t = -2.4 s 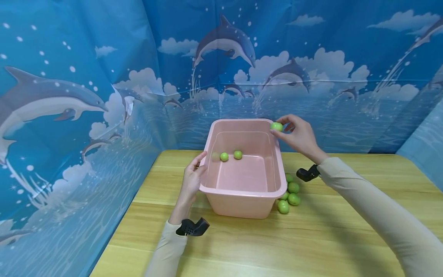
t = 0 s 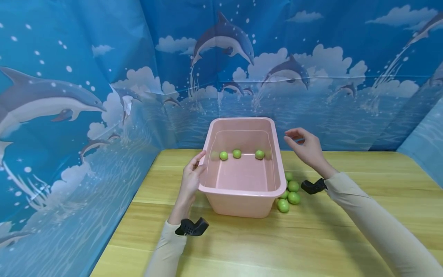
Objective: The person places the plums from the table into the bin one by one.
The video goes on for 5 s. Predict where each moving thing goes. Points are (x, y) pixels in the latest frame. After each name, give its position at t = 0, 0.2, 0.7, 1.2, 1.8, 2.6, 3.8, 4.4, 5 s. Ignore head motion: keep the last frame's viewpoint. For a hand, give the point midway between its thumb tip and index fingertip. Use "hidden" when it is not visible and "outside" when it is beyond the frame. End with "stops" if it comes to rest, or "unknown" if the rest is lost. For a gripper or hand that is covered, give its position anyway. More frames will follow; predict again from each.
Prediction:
green plum: (293, 198) (293, 198) (293, 198) (293, 198) (294, 198) (294, 199) (298, 199) (301, 191) (303, 182)
right hand: (292, 136) (296, 147) (298, 177) (298, 193) (298, 197) (299, 197) (303, 196) (304, 188) (307, 180)

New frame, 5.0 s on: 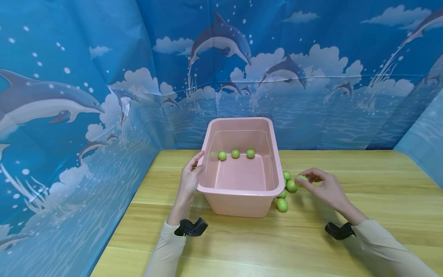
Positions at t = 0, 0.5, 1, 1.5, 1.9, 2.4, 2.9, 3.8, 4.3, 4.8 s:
green plum: (301, 181) (302, 172) (302, 163) (300, 146) (294, 136) (286, 128) (278, 123) (267, 121) (265, 122) (259, 156)
right hand: (305, 179) (307, 170) (307, 160) (306, 144) (301, 134) (292, 126) (285, 122) (274, 120) stops

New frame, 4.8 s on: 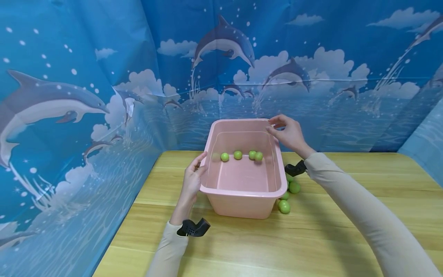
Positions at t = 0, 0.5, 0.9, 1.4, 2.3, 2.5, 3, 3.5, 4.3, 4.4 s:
green plum: (284, 207) (284, 207) (284, 207) (284, 207) (283, 207) (283, 207) (284, 207) (287, 210) (294, 212) (294, 212)
right hand: (275, 125) (288, 128) (299, 140) (297, 169) (290, 204) (289, 205) (290, 207) (293, 210) (299, 211) (299, 211)

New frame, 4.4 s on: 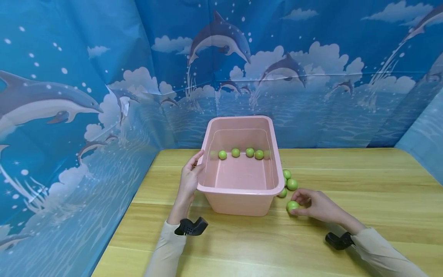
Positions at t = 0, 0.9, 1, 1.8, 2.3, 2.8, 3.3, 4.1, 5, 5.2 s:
green plum: (293, 208) (296, 199) (295, 197) (296, 181) (297, 167) (294, 154) (290, 147) (278, 133) (269, 124) (256, 146)
right hand: (298, 207) (300, 199) (300, 197) (301, 180) (303, 166) (300, 155) (298, 147) (286, 133) (276, 123) (275, 123)

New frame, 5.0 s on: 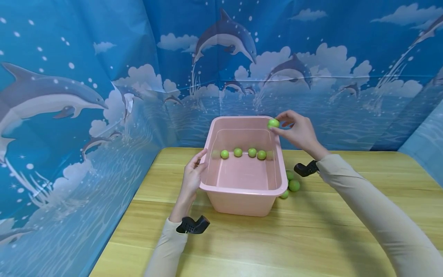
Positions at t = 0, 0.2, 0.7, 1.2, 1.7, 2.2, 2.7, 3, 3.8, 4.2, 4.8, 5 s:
green plum: (273, 125) (260, 147) (260, 147) hidden hidden hidden hidden hidden hidden hidden hidden hidden
green plum: (294, 185) (294, 185) (294, 185) (294, 185) (294, 185) (294, 185) (294, 186) (295, 186) (295, 188) (297, 188) (300, 177) (300, 171)
right hand: (281, 125) (279, 124) (281, 128) (295, 137) (299, 160) (299, 174) (301, 182) (300, 183) (302, 186) (302, 187) (305, 176) (305, 171)

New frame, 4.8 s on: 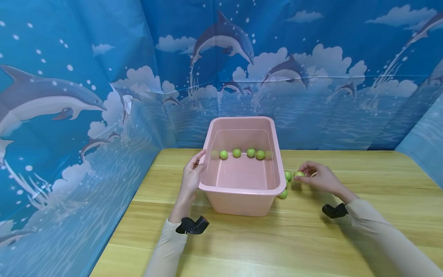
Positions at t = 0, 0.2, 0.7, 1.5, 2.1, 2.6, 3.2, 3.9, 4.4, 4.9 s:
green plum: (298, 176) (298, 171) (295, 155) (286, 133) (274, 127) (266, 127) (258, 163) hidden hidden hidden
right hand: (304, 176) (303, 170) (301, 155) (292, 130) (278, 127) (272, 127) (272, 129) (293, 141) (294, 162) (292, 170)

